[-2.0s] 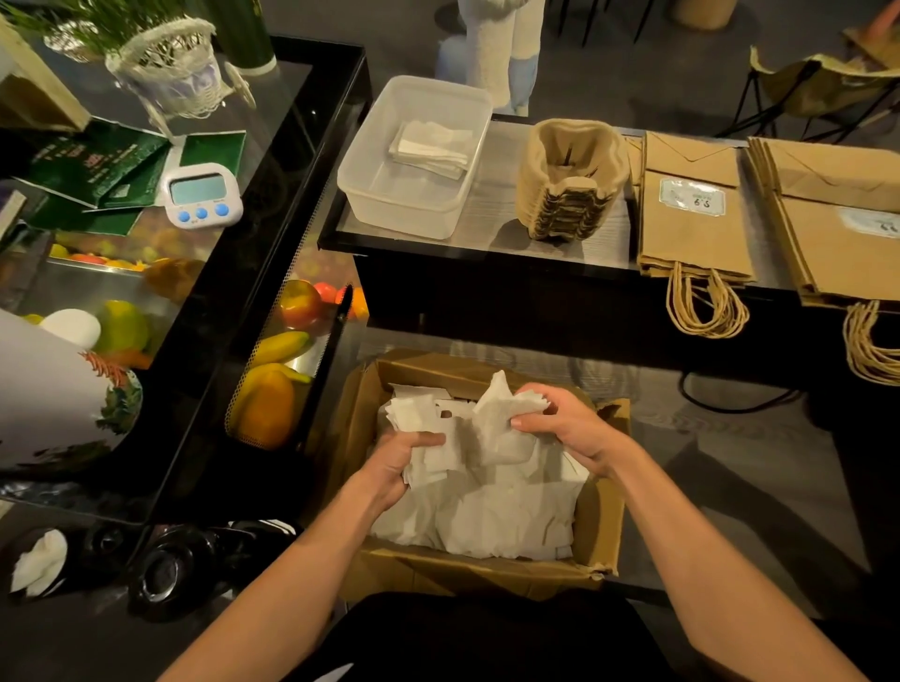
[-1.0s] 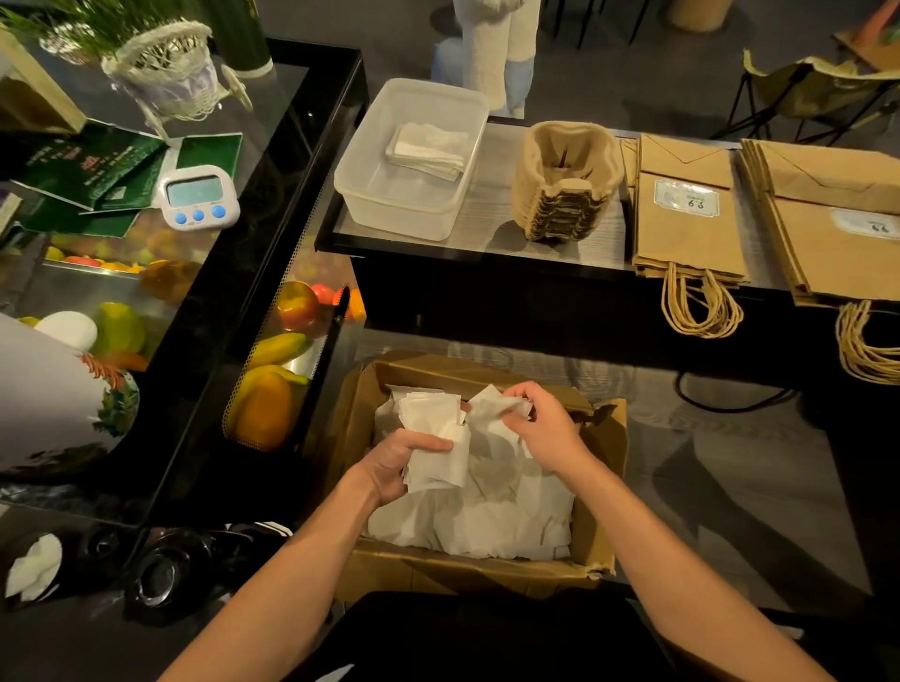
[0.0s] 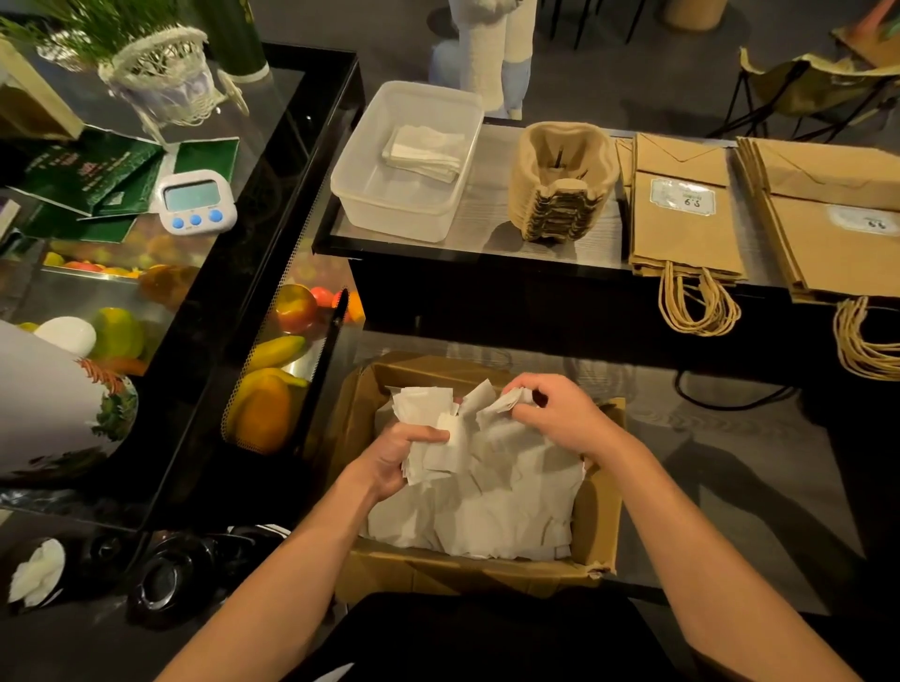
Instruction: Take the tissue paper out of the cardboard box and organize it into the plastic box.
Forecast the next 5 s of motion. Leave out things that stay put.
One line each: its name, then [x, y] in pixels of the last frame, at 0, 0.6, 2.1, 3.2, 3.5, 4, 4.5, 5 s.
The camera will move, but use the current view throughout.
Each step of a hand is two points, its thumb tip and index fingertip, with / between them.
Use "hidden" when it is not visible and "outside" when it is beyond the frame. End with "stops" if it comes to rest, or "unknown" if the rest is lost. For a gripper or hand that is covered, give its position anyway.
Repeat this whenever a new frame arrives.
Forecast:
stack of white tissues: [442, 433] [437, 434] [445, 428] [445, 427] [440, 420] [432, 418] [436, 412] [458, 361]
left hand: [456, 438]/[462, 409] [449, 436]/[449, 414] [454, 422]/[455, 406] [419, 390]/[460, 399] [405, 377]/[461, 389] [444, 386]/[471, 390] [441, 385]/[461, 385] [450, 356]/[450, 337]
right hand: [505, 401]/[496, 398] [498, 410]/[495, 396] [484, 409]/[483, 390] [454, 396]/[453, 378] [449, 390]/[455, 360] [447, 384]/[452, 347] [470, 360]/[466, 346] [468, 374]/[482, 351]

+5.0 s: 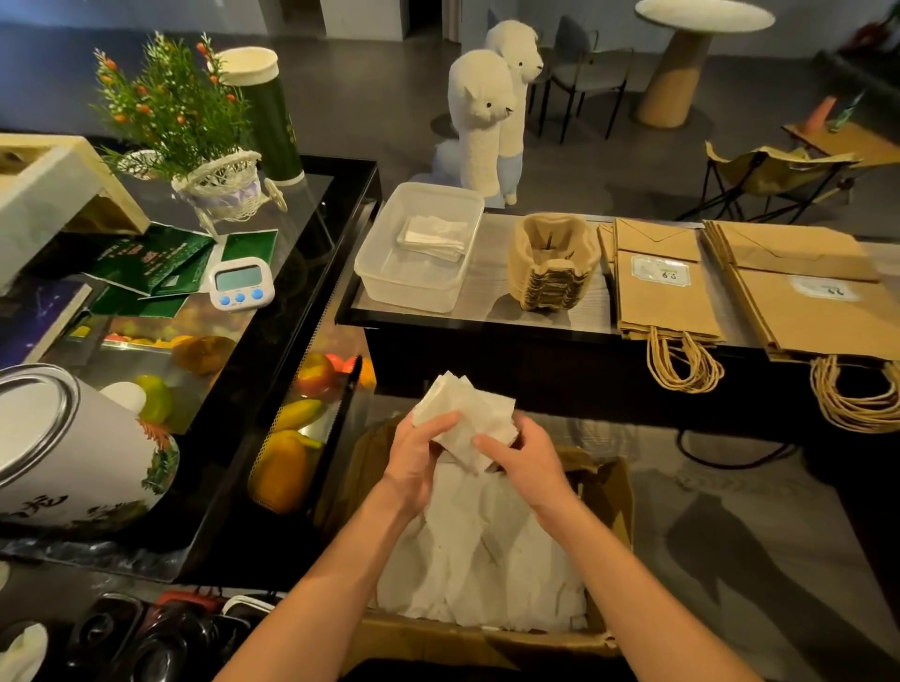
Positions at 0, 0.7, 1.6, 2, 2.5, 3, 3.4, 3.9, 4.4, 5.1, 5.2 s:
stack of white tissues: [465, 419] [540, 314] [544, 274] [540, 277] [548, 275] [553, 271] [558, 265] [545, 279] [546, 284] [542, 293] [542, 292]
left hand: [458, 415]/[458, 397] [542, 327]/[523, 294] [546, 293]/[527, 252] [547, 300]/[525, 252] [540, 279]/[531, 255] [541, 276]/[528, 257] [542, 271]/[529, 252] [547, 263]/[530, 251] [551, 302]/[536, 257] [524, 306]/[533, 275] [531, 307]/[531, 258]
right hand: [476, 431]/[487, 410] [552, 322]/[559, 297] [539, 279]/[558, 249] [569, 269]/[568, 264] [591, 255]/[589, 249] [569, 269]/[583, 242] [577, 255]/[597, 225] [555, 294]/[571, 256] [540, 307]/[577, 255] [539, 313]/[558, 267] [540, 307]/[556, 279]

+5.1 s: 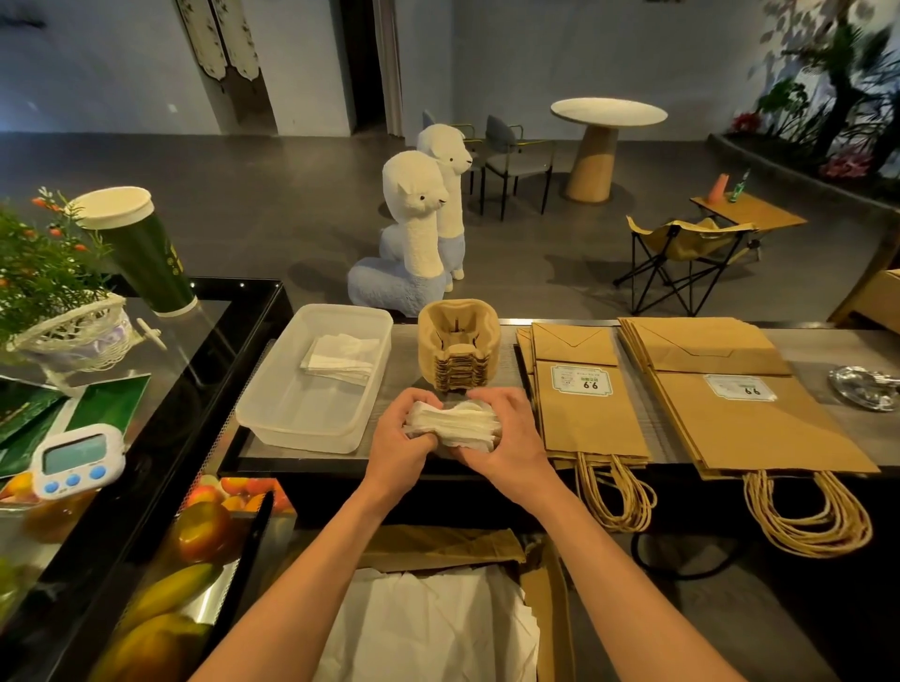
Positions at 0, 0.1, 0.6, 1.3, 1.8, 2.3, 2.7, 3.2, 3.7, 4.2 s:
stack of white tissues: [453, 423] [452, 422] [453, 417] [453, 415] [453, 409] [453, 422] [453, 419] [456, 415] [454, 415] [453, 403]
left hand: [435, 440]/[440, 407] [443, 440]/[437, 387] [442, 434]/[441, 388] [446, 427]/[431, 376] [438, 401]/[422, 365] [436, 408]/[433, 400] [440, 395]/[428, 376] [460, 429]/[440, 389] [444, 429]/[435, 382] [441, 411]/[418, 370]
right hand: [452, 446]/[469, 392] [453, 440]/[467, 406] [467, 428]/[461, 387] [466, 426]/[464, 384] [468, 410]/[482, 366] [469, 445]/[468, 384] [463, 433]/[465, 405] [460, 430]/[470, 386] [465, 422]/[468, 383] [475, 418]/[474, 388]

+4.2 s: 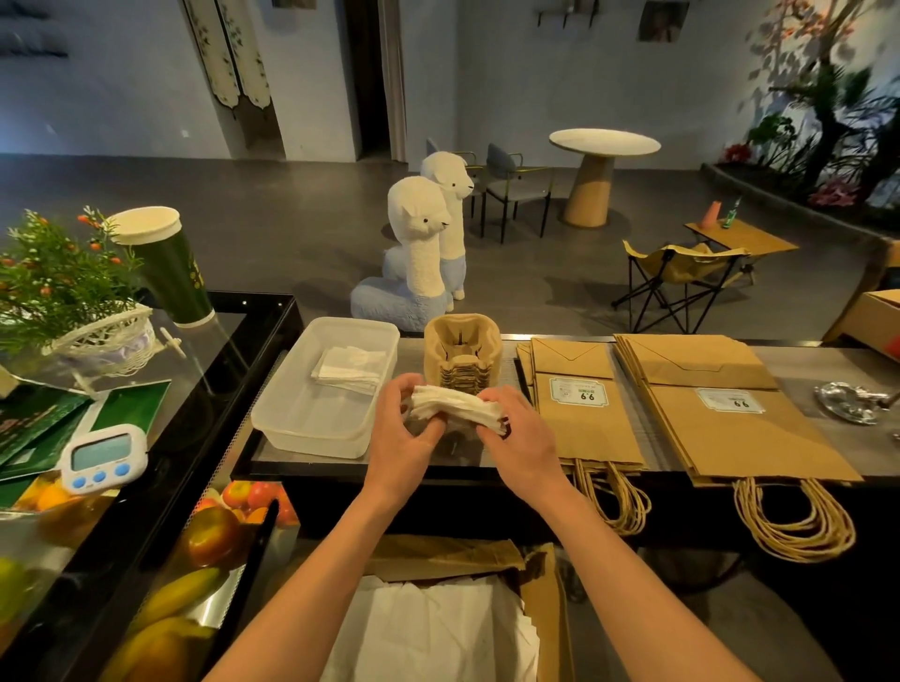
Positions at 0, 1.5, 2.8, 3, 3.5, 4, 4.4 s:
stack of white tissues: [457, 409] [461, 421] [455, 406] [427, 388] [338, 359] [330, 364] [331, 377]
left hand: [445, 416]/[425, 377] [456, 427]/[440, 390] [441, 406]/[432, 373] [415, 387]/[402, 352] [324, 359]/[309, 327] [329, 372]/[324, 350] [331, 376]/[324, 360]
right hand: [478, 424]/[477, 396] [455, 444]/[489, 378] [467, 410]/[469, 380] [444, 394]/[447, 363] [361, 355]/[366, 322] [343, 381]/[342, 360] [332, 395]/[342, 375]

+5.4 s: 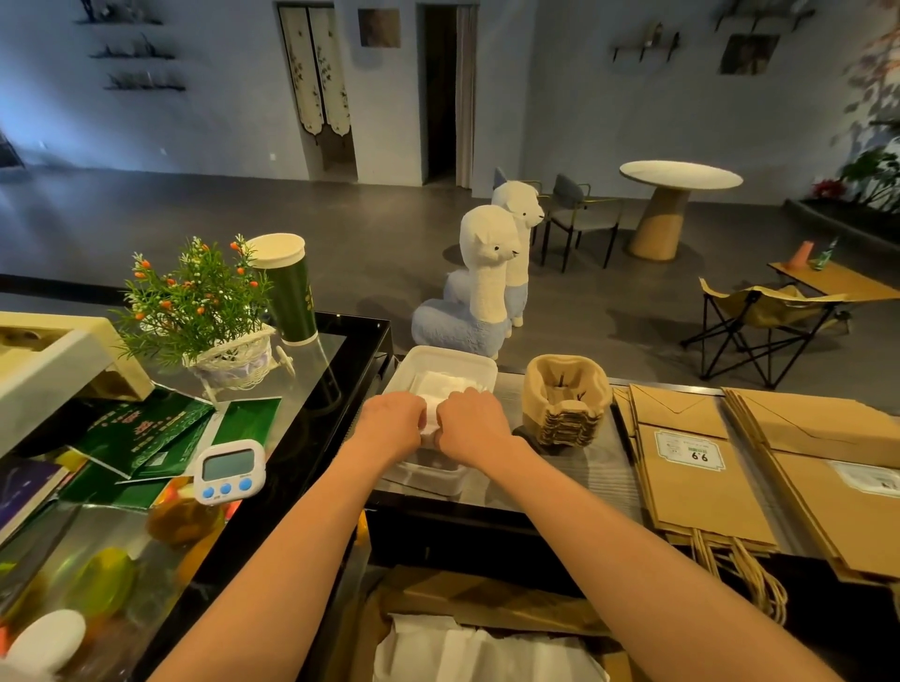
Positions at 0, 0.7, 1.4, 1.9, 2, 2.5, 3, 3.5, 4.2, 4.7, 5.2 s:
left hand: [419, 422]/[421, 415] [440, 450]/[445, 447] [461, 661]/[464, 661] outside outside outside outside outside [425, 655]/[460, 668] outside/[462, 679] outside
right hand: [436, 425]/[447, 417] [481, 442]/[470, 438] [506, 659]/[497, 645] outside outside outside outside/[515, 663] outside/[500, 674] outside/[470, 674] outside/[491, 677] outside

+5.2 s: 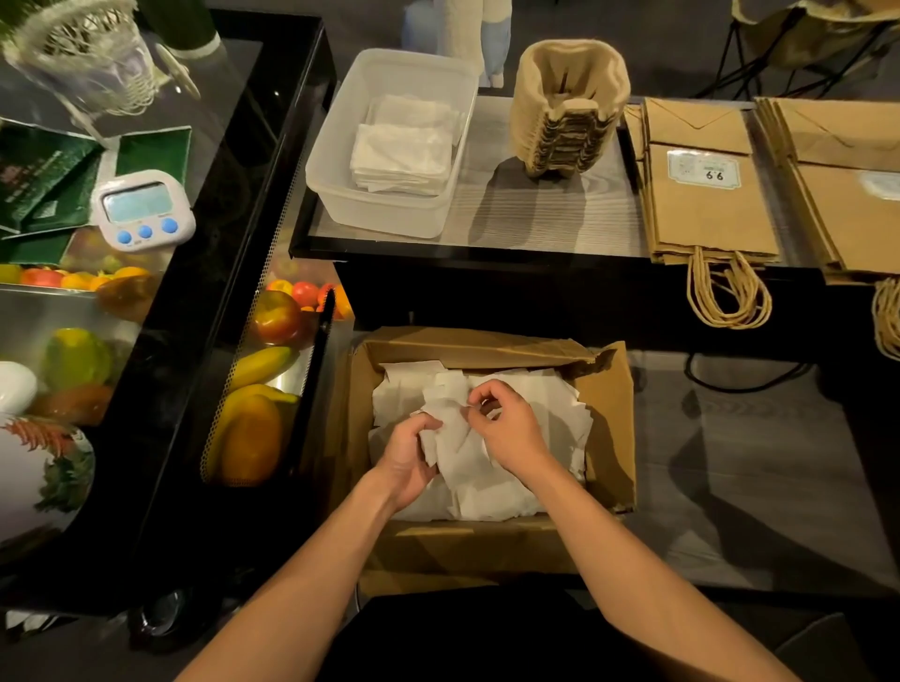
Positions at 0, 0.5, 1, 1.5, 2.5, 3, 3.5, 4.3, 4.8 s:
bunch of white tissues: [447, 420] [449, 422] [453, 420] [448, 409] [470, 409] [443, 404] [457, 399] [469, 398] [465, 409]
left hand: [439, 421]/[453, 413] [451, 425]/[449, 415] [439, 406]/[426, 399] [431, 401]/[425, 398] [437, 399]/[423, 395] [442, 406]/[437, 392] [436, 398]/[412, 392] [426, 397]/[427, 397] [442, 392]/[460, 392]
right hand: [464, 408]/[468, 403] [481, 410]/[471, 425] [481, 412]/[480, 409] [469, 418]/[483, 400] [491, 389]/[490, 373] [459, 406]/[460, 402] [486, 388]/[482, 384] [496, 381]/[509, 366] [478, 392]/[485, 386]

